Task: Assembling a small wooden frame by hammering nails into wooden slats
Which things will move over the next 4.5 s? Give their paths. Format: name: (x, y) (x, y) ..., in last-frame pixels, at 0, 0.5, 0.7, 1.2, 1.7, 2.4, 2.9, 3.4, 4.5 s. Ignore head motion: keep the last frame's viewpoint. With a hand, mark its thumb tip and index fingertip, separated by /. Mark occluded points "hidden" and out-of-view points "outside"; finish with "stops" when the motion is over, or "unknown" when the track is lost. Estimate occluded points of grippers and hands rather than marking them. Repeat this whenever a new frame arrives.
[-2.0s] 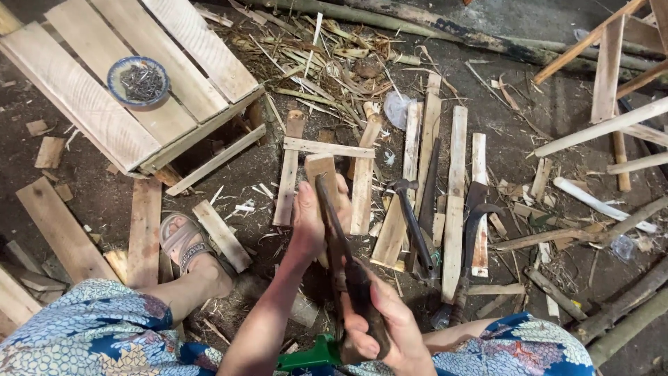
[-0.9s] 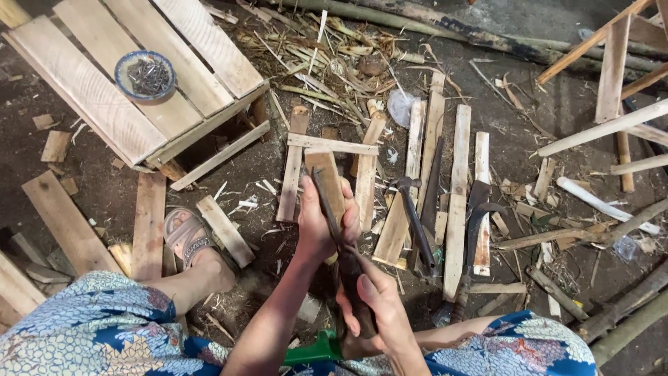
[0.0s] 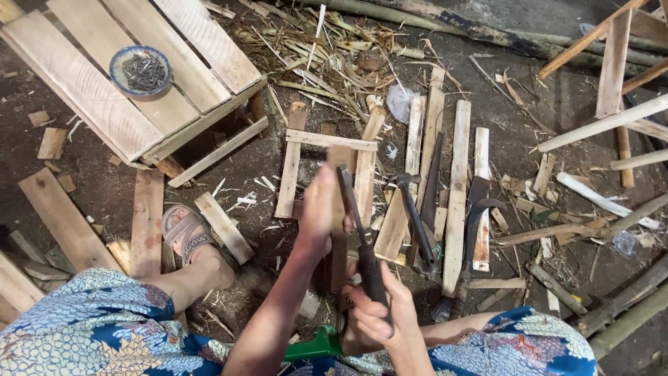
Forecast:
short brown wooden slat: (339, 214) (305, 196) (306, 194) (315, 204) (326, 202) (278, 214) (289, 216) stops
knife with dark handle: hidden hidden (316, 216) (364, 220) (446, 223) (352, 226) (282, 225) (265, 218) (255, 220)
left hand: (327, 168)/(351, 183) (305, 164)/(297, 135) (307, 167)/(298, 139) (310, 170)/(313, 146) (329, 168)/(325, 144) (281, 183)/(278, 167) (294, 192)/(288, 177) (290, 197)/(284, 182) (294, 199)/(287, 185)
right hand: (380, 261)/(354, 268) (350, 256)/(354, 226) (341, 239)/(347, 213) (366, 246)/(374, 222) (384, 243)/(379, 231) (355, 250)/(357, 237) (312, 247)/(318, 231) (306, 242)/(315, 222) (313, 241)/(329, 216)

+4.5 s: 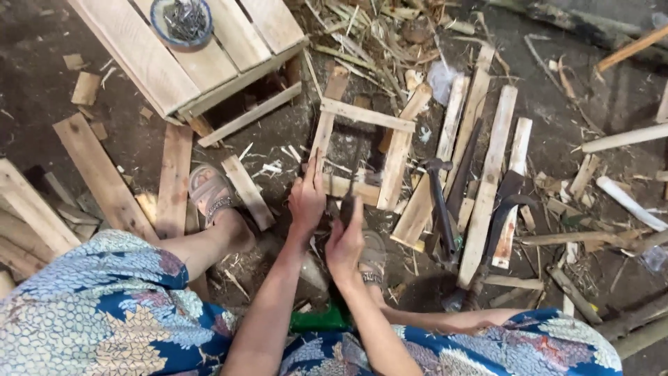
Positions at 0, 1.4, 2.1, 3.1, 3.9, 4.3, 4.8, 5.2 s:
short brown wooden slat: (315, 190) (310, 195) (310, 193) (360, 189) (353, 189) (356, 191) (357, 190) (362, 188)
knife with dark handle: (350, 193) (347, 184) (344, 210) (415, 216) (411, 224) stops
metal claw hammer: (440, 206) (440, 206) (440, 206) (440, 206) (443, 206) (445, 201) (498, 183) (532, 179)
left hand: (320, 174)/(315, 160) (315, 175)/(307, 159) (313, 174)/(307, 159) (349, 140)/(370, 178) (348, 149)/(374, 144) (355, 150)/(373, 139) (358, 153)/(370, 140) (370, 163)/(376, 147)
right hand: (339, 219)/(358, 196) (334, 220)/(343, 198) (329, 212)/(338, 188) (386, 240)/(400, 228) (447, 226)/(436, 227) (454, 222)/(445, 228) (522, 175)/(507, 179) (546, 158)/(529, 174)

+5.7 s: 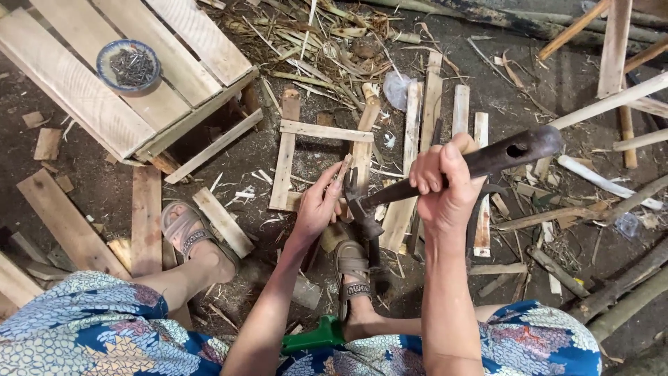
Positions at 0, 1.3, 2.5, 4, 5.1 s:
short brown wooden slat: (331, 204) (339, 226) (334, 206) (338, 209) (338, 196)
metal claw hammer: (444, 175) (491, 189) (494, 216) (492, 240) (451, 173)
left hand: (336, 181)/(342, 164) (351, 206)/(356, 228) (342, 196)/(348, 192) (338, 192)/(347, 210) (341, 191)/(347, 189)
right hand: (452, 145)/(451, 166) (529, 157)/(523, 183) (522, 197)/(517, 218) (520, 234)/(518, 248) (439, 151)/(448, 173)

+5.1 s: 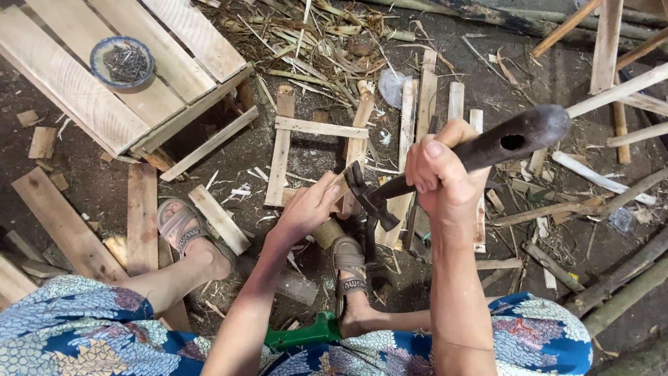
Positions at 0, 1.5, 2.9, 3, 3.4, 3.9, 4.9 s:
short brown wooden slat: (334, 193) (325, 236) (285, 186) (275, 180) (259, 179) (291, 197) (454, 181)
metal claw hammer: (444, 167) (410, 217) (454, 188) (447, 199) (432, 202) (410, 181) (410, 181)
left hand: (337, 188)/(343, 187) (314, 232)/(336, 253) (282, 201)/(283, 189) (280, 199)/(282, 187) (254, 184)/(254, 179) (279, 195)/(284, 188) (275, 230)/(281, 227)
right hand: (432, 146)/(442, 169) (418, 194)/(422, 213) (501, 197)/(482, 198) (484, 206)/(474, 209) (447, 214)/(441, 215) (387, 151)/(377, 141) (442, 174)/(441, 178)

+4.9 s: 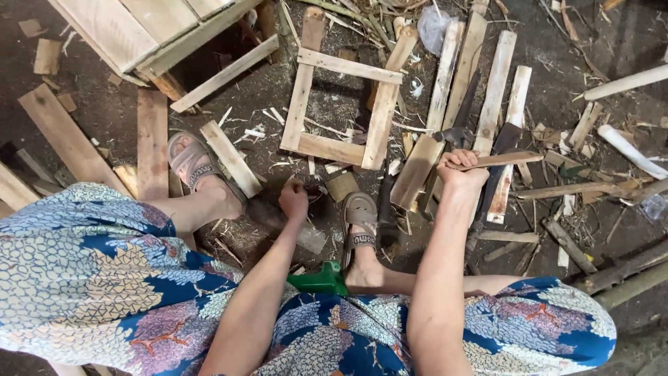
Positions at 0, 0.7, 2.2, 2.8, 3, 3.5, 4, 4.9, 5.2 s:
short brown wooden slat: (496, 160) (484, 159) (359, 113) (462, 75) (438, 106) (425, 126) (423, 127) (415, 112) (440, 61)
small wooden frame: (347, 96) (347, 96) (347, 96) (347, 96) (347, 96) (359, 105) (353, 108) (350, 122) (361, 93)
left hand: (295, 186)/(302, 184) (327, 203)/(330, 195) (310, 81)/(318, 78) (298, 76)/(290, 79) (301, 113)/(297, 112) (315, 123)/(308, 139) (296, 101)/(312, 127) (304, 48)/(316, 71) (310, 37)/(319, 58)
right hand: (483, 150)/(482, 154) (472, 150)/(468, 156) (399, 124)/(396, 128) (455, 121)/(459, 123) (421, 142)/(421, 139) (415, 148)/(418, 148) (416, 146)/(419, 145) (419, 101)/(412, 106) (432, 94)/(432, 91)

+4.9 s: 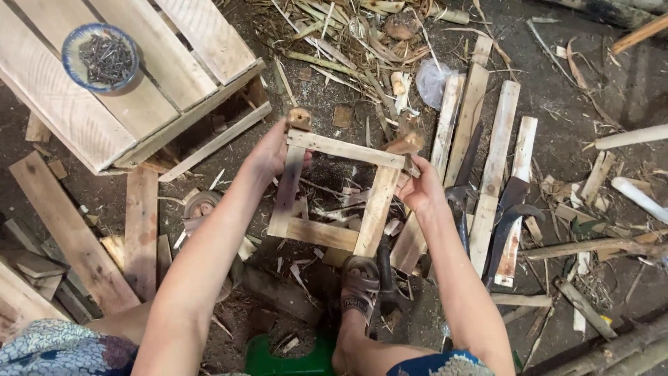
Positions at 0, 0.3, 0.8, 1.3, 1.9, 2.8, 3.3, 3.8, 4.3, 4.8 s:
short brown wooden slat: (411, 167) (429, 135) (416, 145) (399, 156) (343, 176) (306, 170) (307, 172) (305, 168) (309, 160) (309, 160)
small wooden frame: (338, 186) (341, 172) (334, 179) (327, 185) stops
left hand: (289, 111)/(303, 130) (286, 116)/(300, 131) (283, 154)/(294, 139) (279, 167)/(285, 162) (284, 170)/(291, 168) (284, 172)/(289, 165) (282, 170)/(289, 168) (282, 171)/(288, 169) (284, 172)/(289, 167) (281, 167)/(288, 161)
right hand: (415, 157)/(408, 160) (421, 170)/(422, 164) (401, 190)/(403, 180) (398, 196)/(398, 191) (350, 173)/(347, 168) (305, 165)/(307, 166) (303, 164)/(305, 167) (301, 178)/(297, 159) (308, 179)/(311, 176) (306, 173)/(312, 173)

